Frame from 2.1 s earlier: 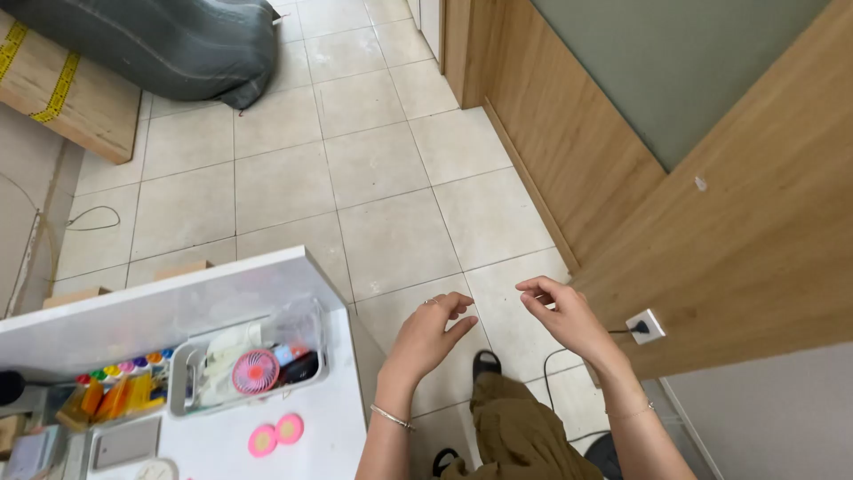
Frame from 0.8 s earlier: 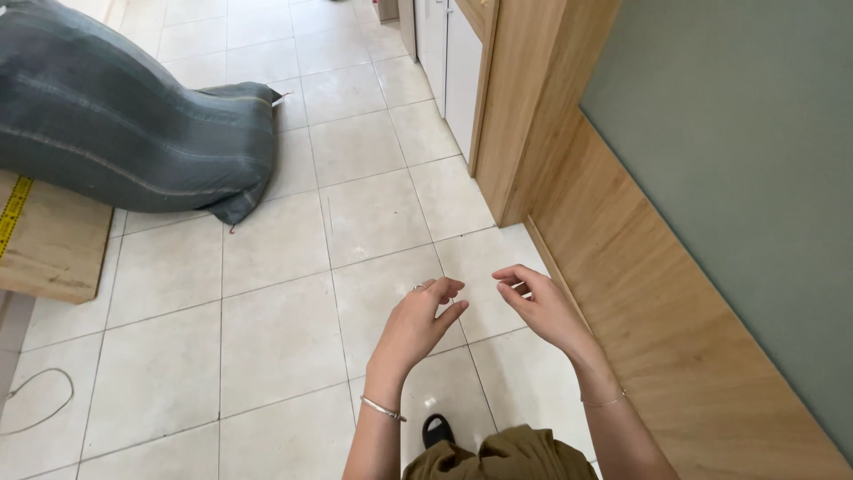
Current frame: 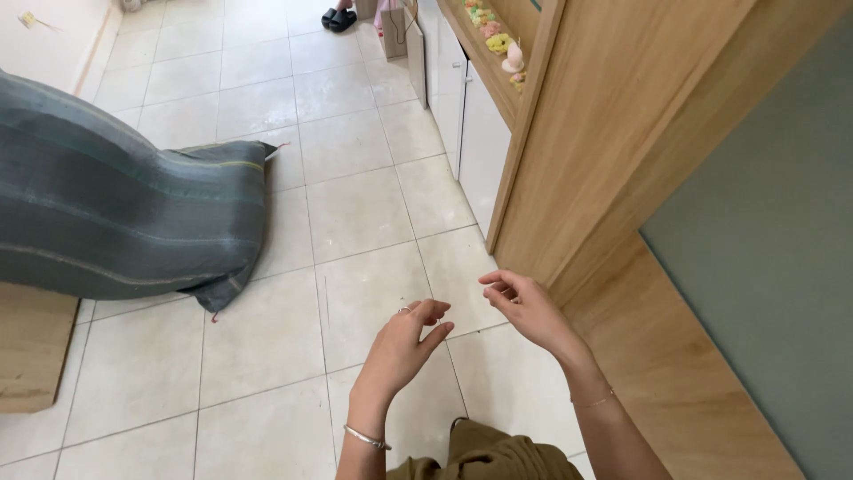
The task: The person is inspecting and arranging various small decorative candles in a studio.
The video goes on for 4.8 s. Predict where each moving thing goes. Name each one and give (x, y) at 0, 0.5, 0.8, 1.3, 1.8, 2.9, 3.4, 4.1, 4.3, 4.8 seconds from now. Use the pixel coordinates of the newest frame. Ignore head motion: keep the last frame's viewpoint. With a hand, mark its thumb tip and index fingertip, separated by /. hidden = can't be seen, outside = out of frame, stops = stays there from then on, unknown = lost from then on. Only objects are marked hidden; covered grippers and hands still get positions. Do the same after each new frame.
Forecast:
left hand: (452, 325)/(445, 313) (442, 215)/(438, 211) (426, 133)/(424, 130) (420, 36)/(422, 34) outside outside outside outside outside outside
right hand: (486, 290)/(482, 285) (482, 201)/(479, 202) (461, 132)/(459, 132) (444, 30)/(443, 32) outside outside outside outside outside outside

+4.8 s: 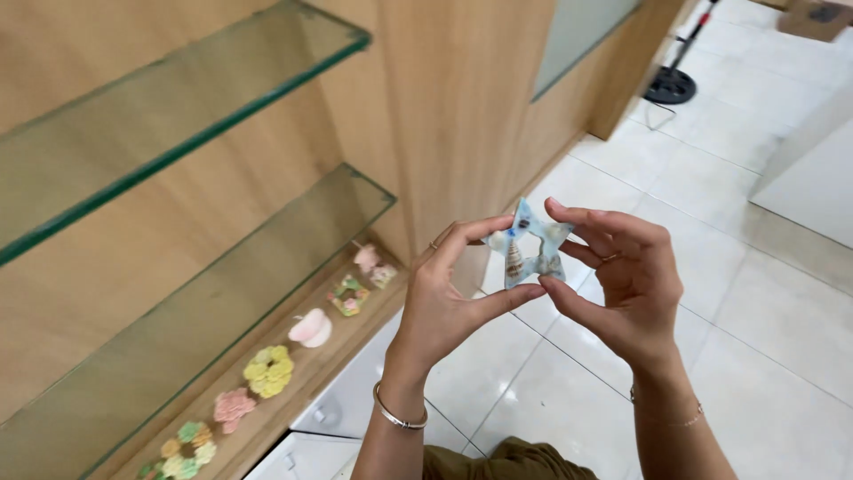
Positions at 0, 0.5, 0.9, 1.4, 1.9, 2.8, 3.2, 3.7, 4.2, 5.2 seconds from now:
blue star-shaped candle with seashells: (528, 245) (757, 261) outside outside outside outside outside outside outside outside
left hand: (539, 292)/(508, 222) (775, 293)/(761, 239) outside outside outside outside outside outside outside outside
right hand: (546, 279)/(592, 218) (831, 272)/(756, 239) outside outside outside outside outside outside outside outside

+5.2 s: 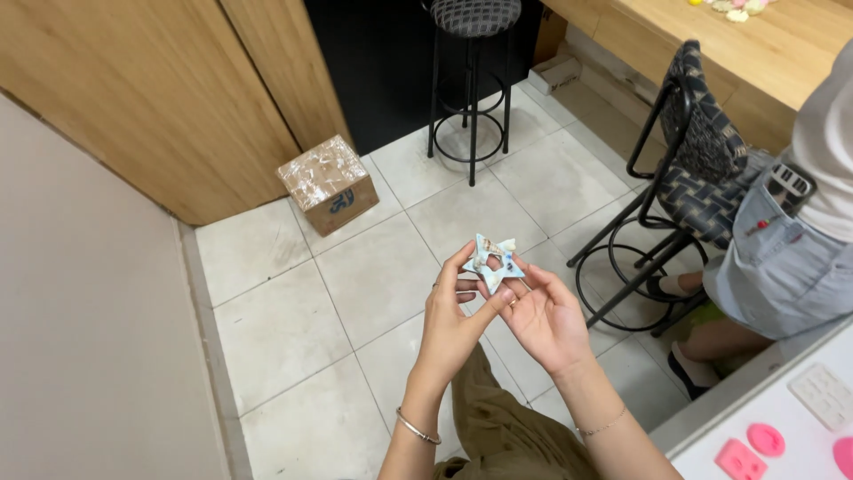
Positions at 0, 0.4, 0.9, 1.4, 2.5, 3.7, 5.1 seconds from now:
blue star-shaped candle with seashells: (494, 263) (482, 181) (622, 205) (667, 152) (788, 19) (767, 20) (719, 7)
left hand: (509, 294)/(473, 241) (507, 140)/(480, 101) (630, 183)/(616, 155) (664, 133)/(676, 103) outside outside outside
right hand: (534, 269)/(504, 253) (527, 150)/(499, 140) (665, 190)/(647, 179) (709, 145)/(698, 126) outside outside outside

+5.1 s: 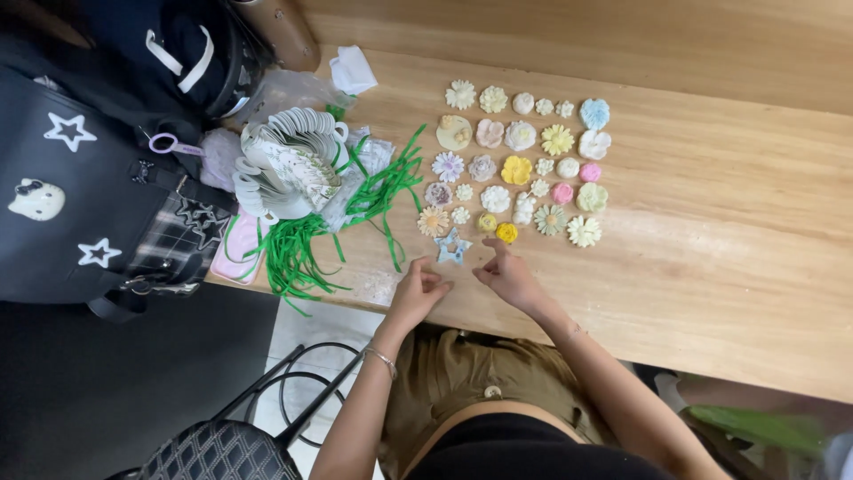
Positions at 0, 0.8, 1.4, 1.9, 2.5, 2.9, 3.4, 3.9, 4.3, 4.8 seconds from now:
left hand: (448, 287)/(427, 259) (345, 393)/(341, 370) outside outside outside outside unknown
right hand: (476, 271)/(486, 242) (396, 336)/(386, 325) outside outside outside outside unknown

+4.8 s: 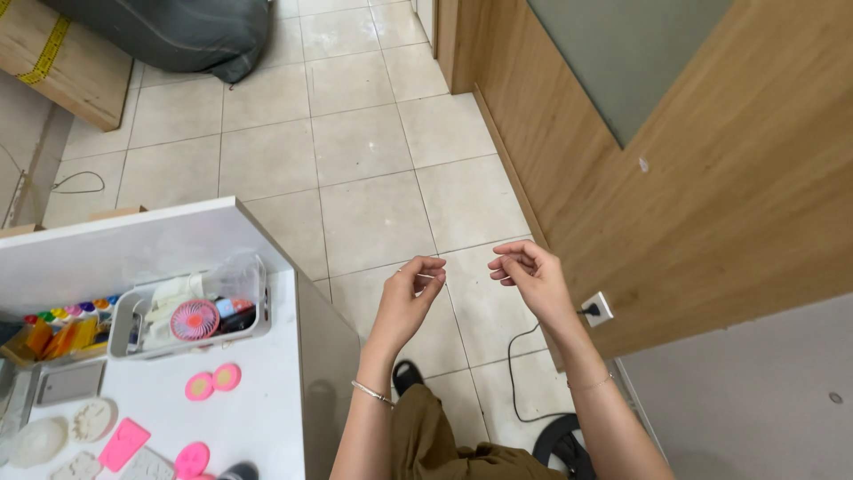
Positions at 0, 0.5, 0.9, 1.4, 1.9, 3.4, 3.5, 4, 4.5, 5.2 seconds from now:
left hand: (443, 275)/(442, 264) (387, 110)/(389, 107) (364, 50)/(367, 49) outside outside outside outside outside outside outside
right hand: (505, 258)/(495, 252) (457, 100)/(452, 99) (425, 48)/(420, 48) outside outside outside outside outside outside outside

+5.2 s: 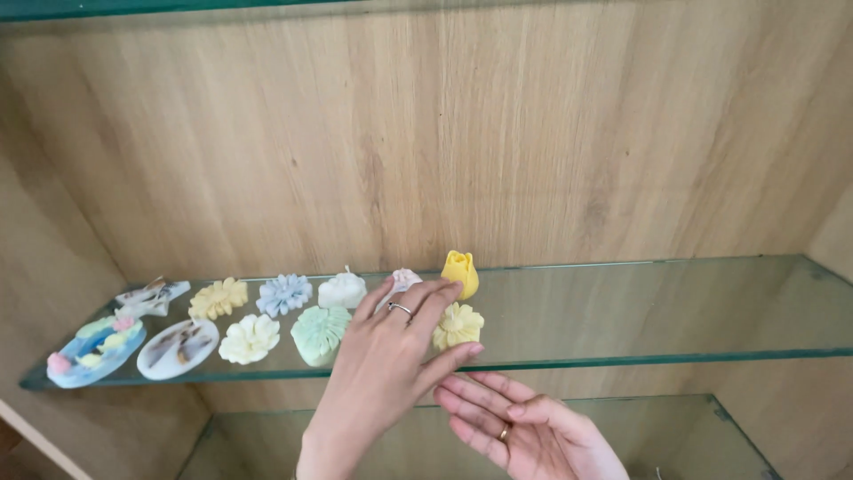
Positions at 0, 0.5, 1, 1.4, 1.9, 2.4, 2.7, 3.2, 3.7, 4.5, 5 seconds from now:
pale yellow daisy candle: (458, 325) (409, 331) (403, 332) (546, 475) outside outside outside hidden hidden hidden hidden
left hand: (474, 347)/(452, 286) (430, 359)/(412, 282) (425, 379)/(397, 295) outside/(540, 424) outside outside unknown
right hand: (519, 406)/(472, 377) (464, 423)/(433, 379) (488, 402)/(461, 354) outside/(557, 424) outside outside unknown

